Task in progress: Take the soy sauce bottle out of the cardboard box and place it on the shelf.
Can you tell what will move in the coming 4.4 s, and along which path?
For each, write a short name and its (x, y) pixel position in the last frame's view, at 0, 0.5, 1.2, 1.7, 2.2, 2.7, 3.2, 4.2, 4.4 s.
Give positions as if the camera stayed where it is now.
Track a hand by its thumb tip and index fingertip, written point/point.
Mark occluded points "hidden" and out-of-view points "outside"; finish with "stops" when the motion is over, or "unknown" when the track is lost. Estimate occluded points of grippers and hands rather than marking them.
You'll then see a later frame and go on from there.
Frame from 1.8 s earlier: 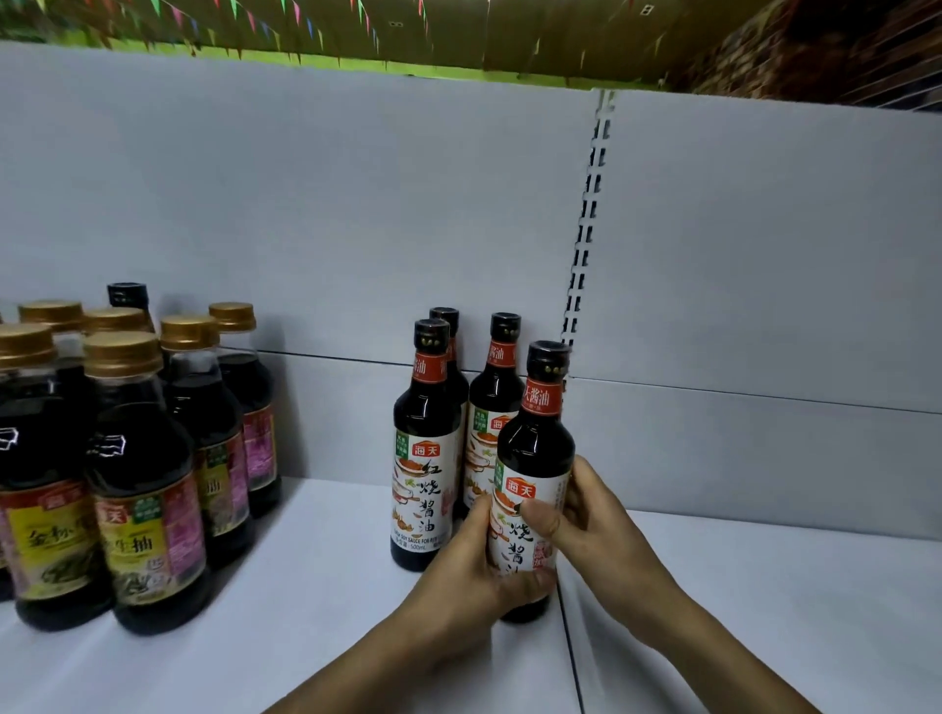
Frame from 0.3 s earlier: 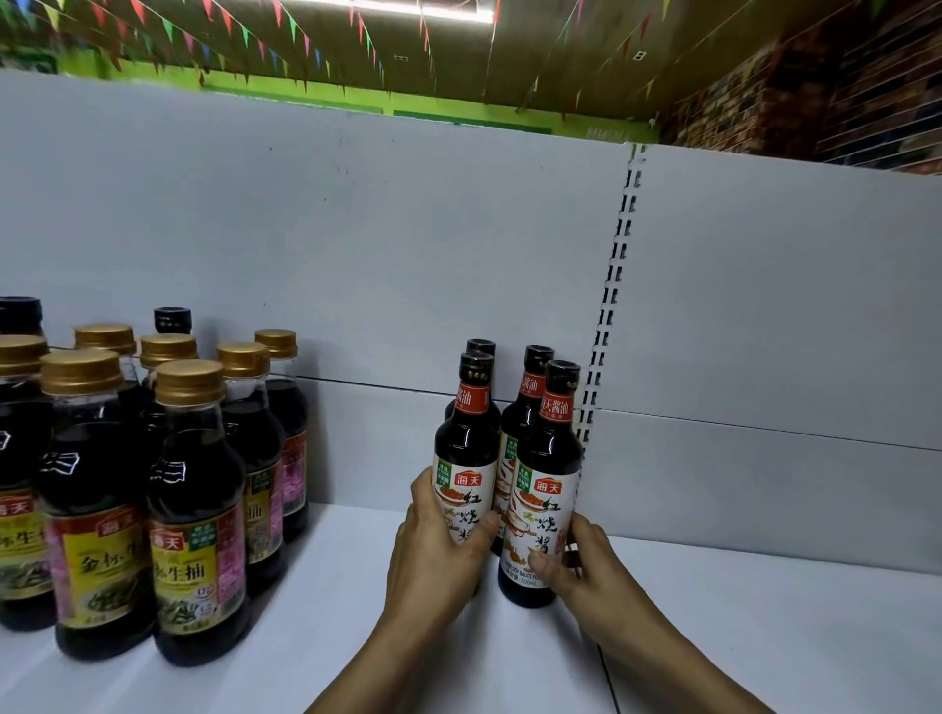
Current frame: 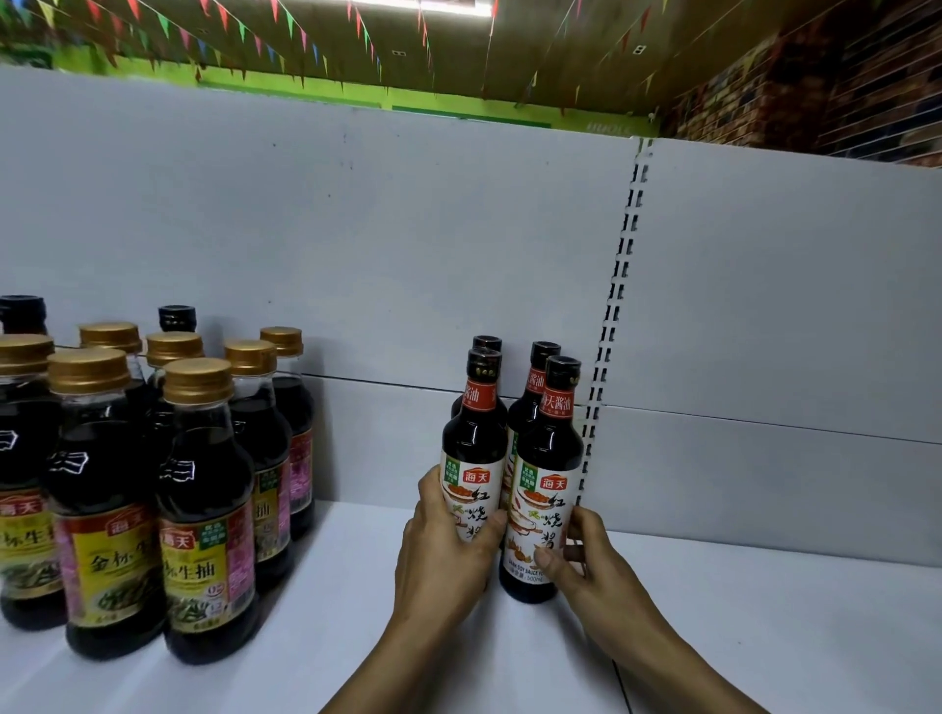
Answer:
left hand: (503, 508)/(460, 463) (506, 509)/(461, 464) (498, 515)/(450, 468) (493, 519)/(447, 473) (496, 501)/(443, 442) (779, 631)/(784, 608) outside unknown
right hand: (536, 544)/(551, 503) (530, 544)/(538, 506) (524, 540)/(540, 507) (519, 539)/(545, 507) (544, 552)/(576, 509) (796, 651)/(776, 593) unknown

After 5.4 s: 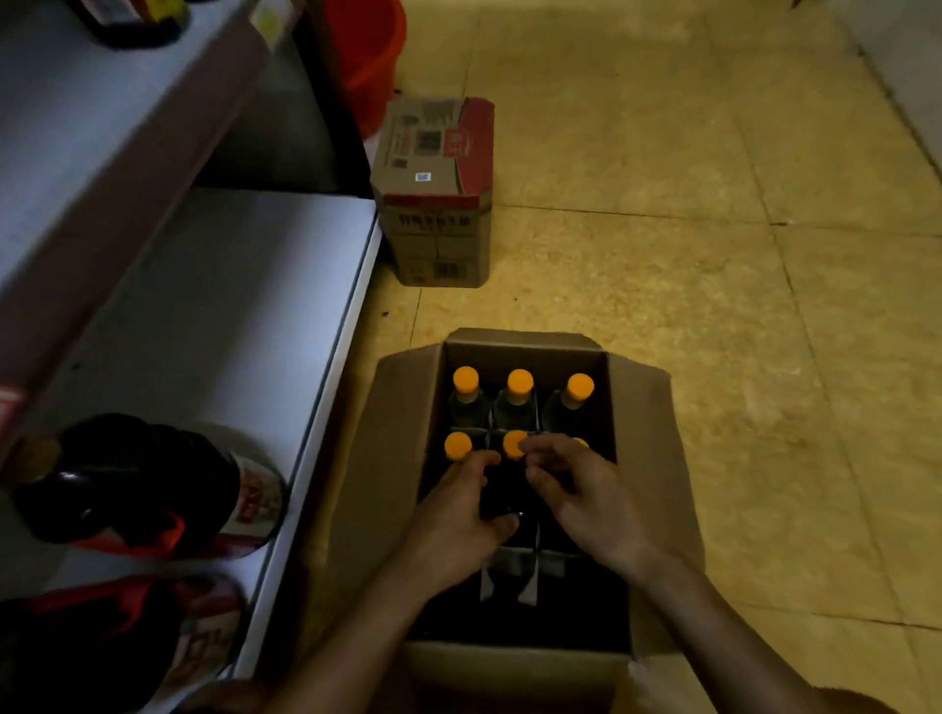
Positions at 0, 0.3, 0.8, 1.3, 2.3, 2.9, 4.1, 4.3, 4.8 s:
dark soy sauce bottle with white label and black cap: hidden hidden (515, 522) (514, 513) (532, 455) (538, 411) (529, 373) (515, 367) (512, 358)
left hand: (518, 511)/(507, 447) (527, 510)/(522, 455) (498, 529)/(512, 464) (488, 532)/(500, 462) (554, 505)/(532, 418) (547, 482)/(539, 419) (556, 492)/(533, 427) (550, 489)/(523, 422) (540, 476)/(517, 410)
right hand: (531, 470)/(518, 442) (524, 458)/(504, 440) (528, 522)/(495, 474) (512, 512)/(506, 470) (524, 420)/(544, 357) (532, 411)/(550, 344) (532, 402)/(518, 373) (524, 394)/(500, 369) (528, 376)/(497, 358)

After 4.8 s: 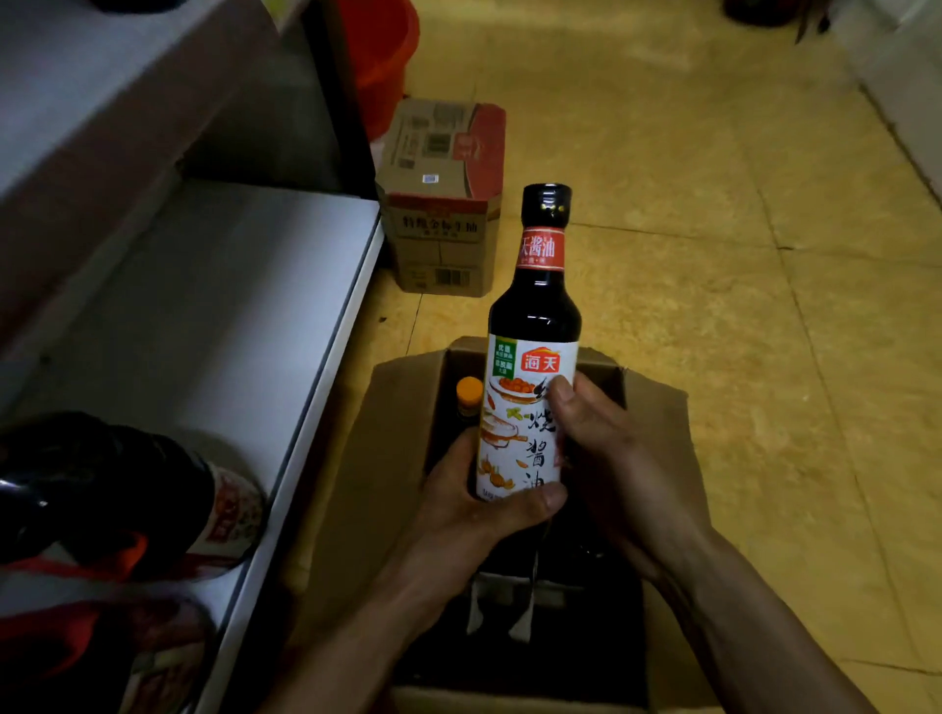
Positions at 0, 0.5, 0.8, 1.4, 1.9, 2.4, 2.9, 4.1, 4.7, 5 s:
dark soy sauce bottle with white label and black cap: (530, 368) (557, 393) (625, 532) hidden hidden hidden hidden hidden hidden hidden
left hand: (557, 502)/(531, 426) (599, 569)/(556, 473) outside/(583, 636) unknown
right hand: (550, 389)/(513, 367) (587, 425)/(541, 395) (680, 560)/(573, 524) unknown

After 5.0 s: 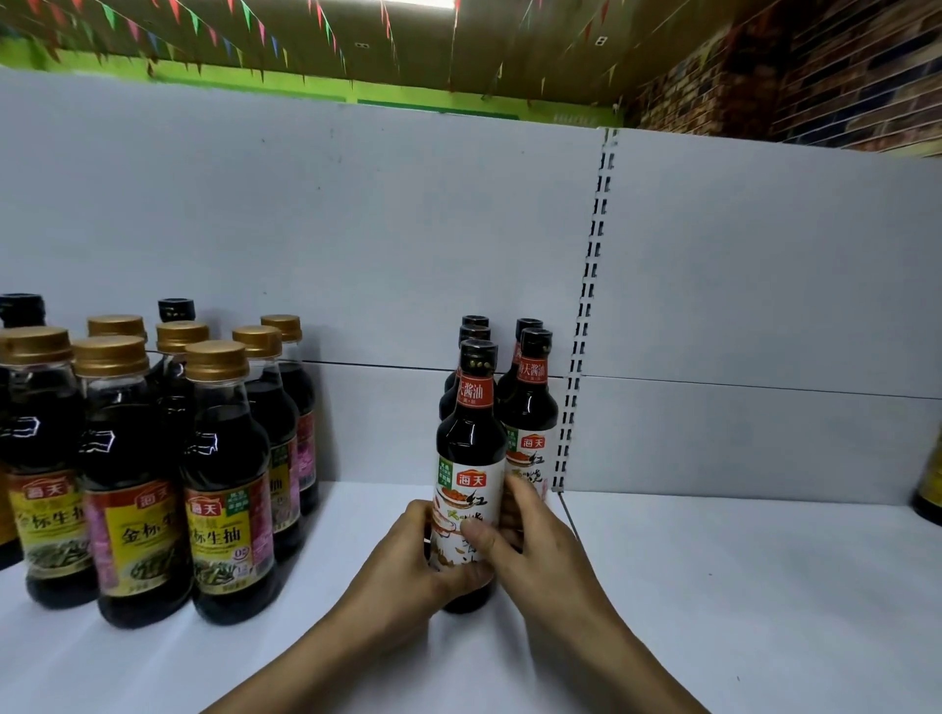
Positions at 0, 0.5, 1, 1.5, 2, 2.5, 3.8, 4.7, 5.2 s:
left hand: (487, 565)/(462, 514) (490, 557)/(462, 505) (484, 556)/(463, 505) (486, 552)/(441, 486) (487, 541)/(469, 520) outside/(850, 645) unknown
right hand: (465, 525)/(478, 473) (464, 518)/(478, 469) (462, 533)/(471, 477) (467, 540)/(480, 480) (540, 566)/(555, 505) (826, 696)/(809, 620) unknown

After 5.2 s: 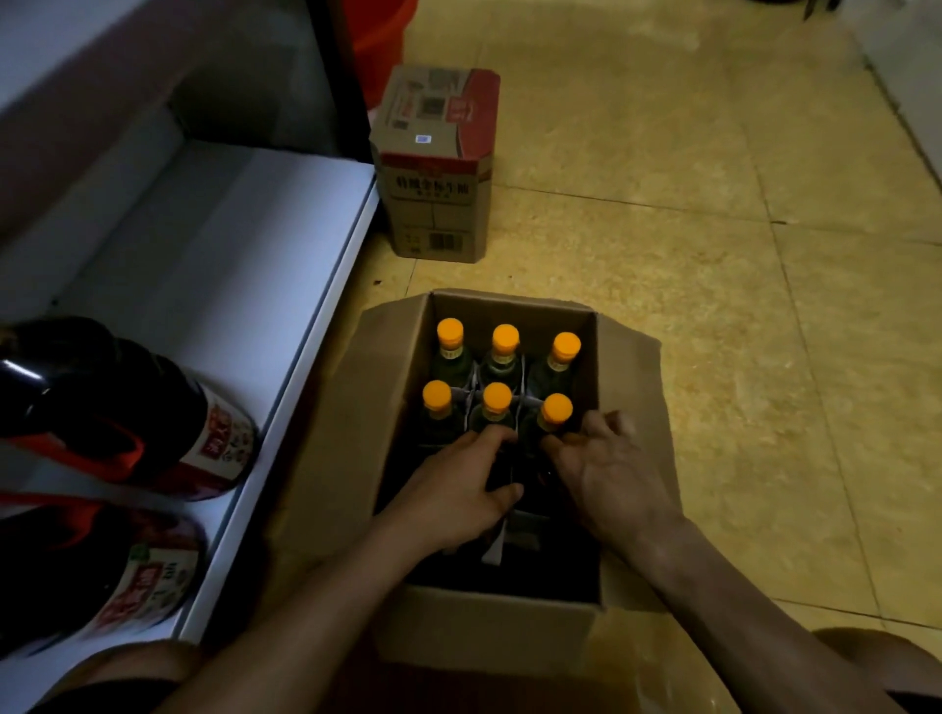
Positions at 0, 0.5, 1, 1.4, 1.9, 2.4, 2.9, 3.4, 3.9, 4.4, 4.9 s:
dark soy sauce bottle with white label and black cap: (539, 483) (545, 476) (566, 417) (547, 399) (547, 353) (566, 303) (557, 283) (557, 263) (558, 369) (678, 326) hidden
left hand: (522, 482)/(521, 425) (540, 504)/(547, 427) (561, 490)/(549, 402) (554, 474)/(539, 394) (559, 464)/(575, 411) (582, 429)/(560, 349) (579, 415)/(543, 334) (595, 396)/(548, 315) (579, 511)/(534, 421) unknown
right hand: (548, 479)/(544, 460) (538, 457)/(539, 413) (595, 363)/(606, 300) (577, 367)/(569, 303) (558, 383)/(525, 327) (563, 337)/(563, 294) (551, 323)/(545, 280) (556, 313)/(556, 251) (558, 430)/(552, 361) unknown

